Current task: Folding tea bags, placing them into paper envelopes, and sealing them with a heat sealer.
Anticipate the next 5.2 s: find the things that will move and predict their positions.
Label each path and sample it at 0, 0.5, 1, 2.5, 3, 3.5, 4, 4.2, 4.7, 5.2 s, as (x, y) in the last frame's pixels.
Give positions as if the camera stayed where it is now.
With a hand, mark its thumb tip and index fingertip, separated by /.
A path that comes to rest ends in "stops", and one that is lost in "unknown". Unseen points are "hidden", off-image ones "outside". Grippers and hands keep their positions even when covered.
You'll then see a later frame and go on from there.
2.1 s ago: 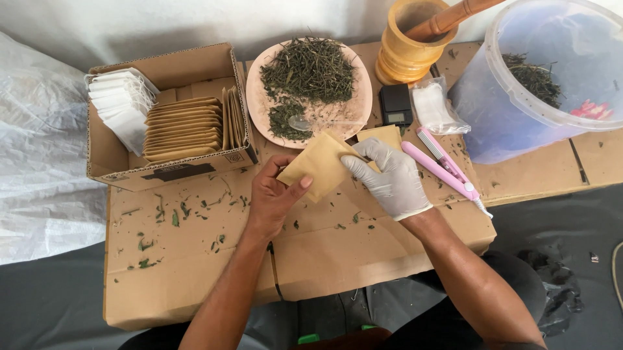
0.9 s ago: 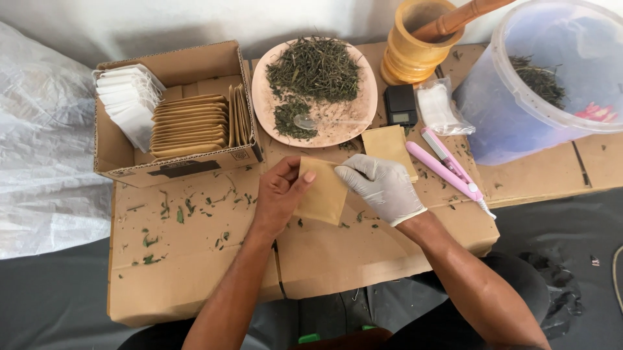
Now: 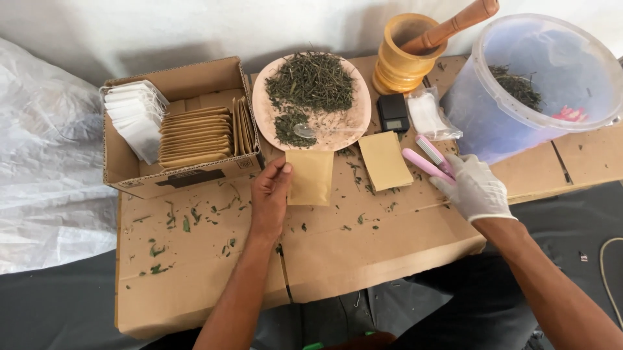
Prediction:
brown paper envelope: (309, 178) (315, 181) (314, 186) (321, 192) (323, 192) (322, 192) (322, 191) stops
pink heat sealer: (435, 165) (415, 170) (333, 169) (332, 173) (332, 173) (330, 174) (331, 173) (330, 173) (329, 170) (330, 167)
left hand: (285, 166)/(294, 160) (296, 170)/(304, 167) (296, 167)/(306, 165) (314, 181)/(310, 154) (317, 182)/(314, 159) (318, 182)/(317, 161) (318, 181)/(316, 160) (318, 181)/(316, 159) (315, 178)/(309, 152) (308, 178)/(308, 167)
right hand: (433, 184)/(446, 161) (412, 191)/(414, 146) (334, 189)/(338, 157) (338, 190)/(335, 165) (337, 187)/(333, 162) (337, 186)/(333, 166) (336, 186)/(331, 167) (336, 186)/(331, 168) (336, 184)/(330, 163) (336, 181)/(331, 160)

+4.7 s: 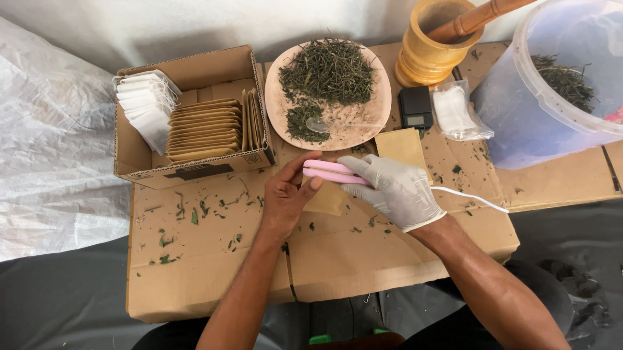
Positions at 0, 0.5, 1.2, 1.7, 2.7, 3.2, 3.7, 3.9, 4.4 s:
brown paper envelope: (327, 196) (327, 192) (325, 191) (324, 190) (324, 187) (316, 174) (318, 171) (318, 175) (317, 180)
pink heat sealer: (339, 173) (340, 170) (341, 169) (341, 168) (341, 166) (333, 153) (333, 150) (334, 154) (337, 158)
left hand: (323, 181)/(318, 152) (318, 178)/(319, 166) (306, 167)/(323, 163) (305, 168)/(322, 162) (307, 167)/(317, 161) (297, 154)/(308, 147) (297, 150)/(309, 145) (298, 152)/(310, 148) (301, 157)/(311, 152)
right hand: (346, 187)/(341, 164) (346, 183)/(342, 160) (347, 182)/(343, 159) (345, 180)/(344, 156) (344, 179)/(343, 152) (339, 167)/(342, 140) (335, 166)/(337, 138) (336, 169)/(340, 141) (341, 173)/(344, 147)

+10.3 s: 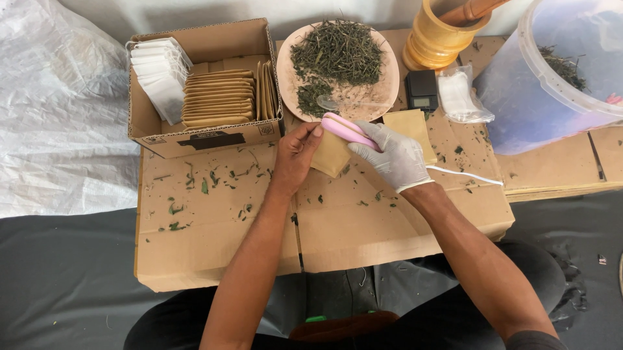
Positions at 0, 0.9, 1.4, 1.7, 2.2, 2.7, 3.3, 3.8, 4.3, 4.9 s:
pink heat sealer: (350, 131) (351, 132) (350, 131) (350, 131) (350, 131) (353, 132) (359, 137) (361, 140) (356, 134) (356, 133)
right hand: (353, 146)/(358, 122) (353, 145)/(358, 122) (352, 146)/(356, 122) (352, 146)/(356, 122) (351, 146)/(355, 123) (349, 145)/(357, 126) (359, 141)/(351, 141) (364, 141)/(354, 150) (353, 143)/(354, 129) (354, 146)/(361, 123)

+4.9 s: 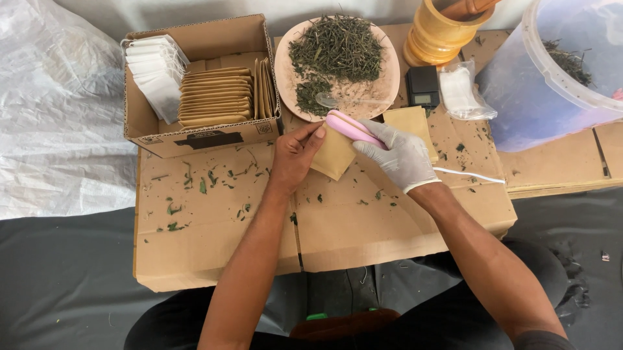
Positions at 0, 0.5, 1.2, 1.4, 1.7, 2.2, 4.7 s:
brown paper envelope: (334, 153) (334, 154) (339, 145) (340, 145) (339, 144) (340, 147) (206, 24)
pink heat sealer: (356, 131) (357, 132) (418, 120) (456, 120) (465, 136) (459, 141) (466, 150)
left hand: (325, 130)/(331, 125) (325, 129)/(330, 124) (324, 129)/(330, 124) (325, 133)/(328, 123) (324, 133)/(325, 121) (326, 135)/(328, 123) (177, 15)/(171, 29)
right hand: (353, 145)/(361, 122) (354, 146)/(362, 122) (403, 139)/(416, 101) (447, 139)/(452, 107) (459, 148)/(468, 128) (454, 157)/(471, 150) (363, 145)/(357, 139)

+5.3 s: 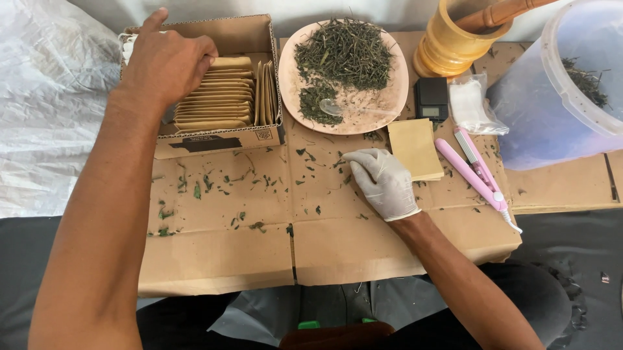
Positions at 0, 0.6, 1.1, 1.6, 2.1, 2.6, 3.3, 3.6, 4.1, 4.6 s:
brown paper envelope: (224, 63) (223, 68) (237, 66) (231, 67) (224, 68) (218, 69) stops
white tea bag: hidden hidden hidden hidden hidden hidden hidden hidden (154, 86) (150, 39)
left hand: (207, 57)/(209, 63) (202, 64)/(213, 64) (241, 39)/(219, 66) (245, 63)/(227, 85) (246, 51)/(223, 85) (187, 19)/(195, 14) (161, 92)/(131, 71) (155, 88)/(134, 76) (142, 78)/(135, 70) (113, 28)/(127, 18)

